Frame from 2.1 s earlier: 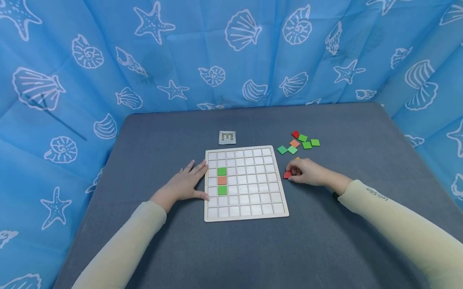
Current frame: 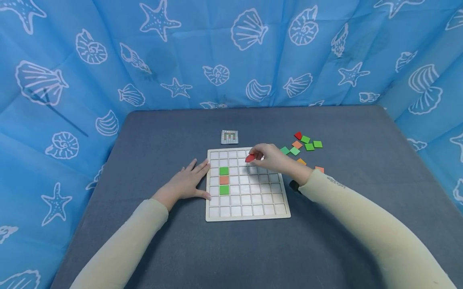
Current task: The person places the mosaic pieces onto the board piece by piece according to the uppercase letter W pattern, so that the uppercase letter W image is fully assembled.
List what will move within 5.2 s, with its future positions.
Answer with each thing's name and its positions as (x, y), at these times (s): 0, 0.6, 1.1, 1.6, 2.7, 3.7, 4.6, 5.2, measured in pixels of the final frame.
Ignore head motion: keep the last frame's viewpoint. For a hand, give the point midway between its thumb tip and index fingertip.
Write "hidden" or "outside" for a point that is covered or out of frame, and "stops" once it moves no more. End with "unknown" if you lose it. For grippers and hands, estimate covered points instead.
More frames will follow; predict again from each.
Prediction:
red quarter-circle tile: (250, 158) (238, 159) (227, 162) stops
right hand: (254, 160) (242, 161) (232, 164) (228, 163) (233, 160) (283, 152) (315, 140) (322, 141)

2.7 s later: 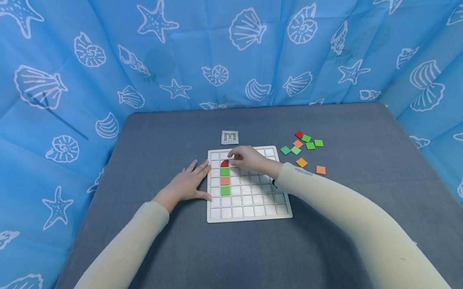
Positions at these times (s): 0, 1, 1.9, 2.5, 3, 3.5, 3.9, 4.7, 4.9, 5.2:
lime green square tile: (319, 143) (319, 143) (319, 143) (319, 143) (319, 143) (320, 143) (324, 144) (310, 147) (304, 148) (294, 150)
right hand: (233, 161) (284, 152) (316, 139) (323, 139) (324, 143) (324, 144) (328, 146) (314, 149) (309, 149) (299, 152)

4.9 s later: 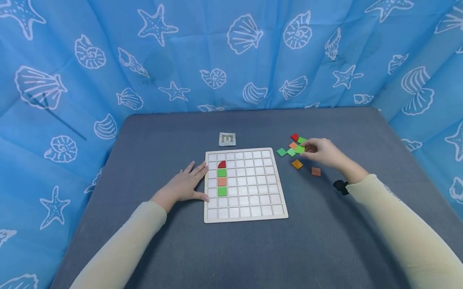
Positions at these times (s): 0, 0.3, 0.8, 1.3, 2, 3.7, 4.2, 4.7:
lime green square tile: (300, 149) (290, 152) (275, 151) (260, 155) (248, 159) (231, 163) stops
right hand: (305, 151) (295, 153) (280, 153) (266, 155) (253, 160) (235, 163) stops

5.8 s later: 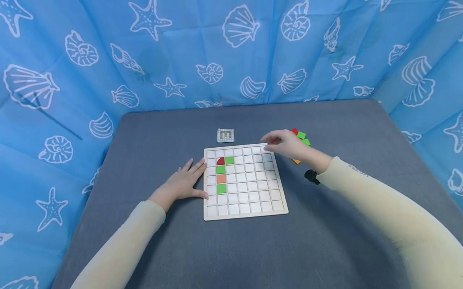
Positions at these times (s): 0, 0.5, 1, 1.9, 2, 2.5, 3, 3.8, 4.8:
yellow-orange square tile: (297, 161) (297, 161) (297, 161) (297, 161) (297, 161) (297, 159) (296, 158) (285, 154) (260, 154)
right hand: (268, 145) (292, 140) (302, 154) (301, 158) (302, 158) (301, 159) (301, 159) (290, 155) (265, 156)

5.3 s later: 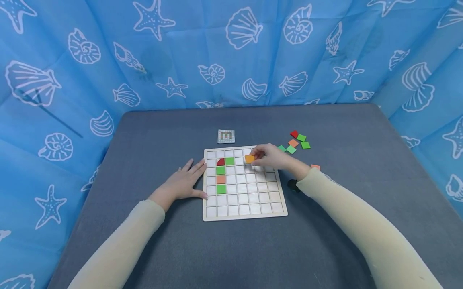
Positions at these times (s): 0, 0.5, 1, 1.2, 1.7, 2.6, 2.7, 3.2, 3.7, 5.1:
yellow-orange square tile: (250, 159) (242, 160) stops
right hand: (255, 161) (247, 161) (244, 161) (244, 161) (243, 161) (248, 159) (251, 158) (272, 150) (292, 144) (286, 150)

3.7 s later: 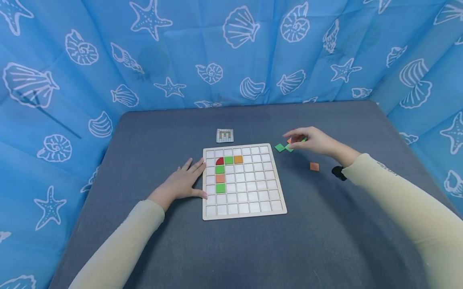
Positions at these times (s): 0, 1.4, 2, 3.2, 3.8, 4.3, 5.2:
teal green square tile: (280, 148) (279, 148) (282, 148) (269, 155) (255, 160) (246, 166) (241, 167)
right hand: (291, 142) (285, 148) (288, 149) (274, 158) (259, 162) (251, 168) (245, 169)

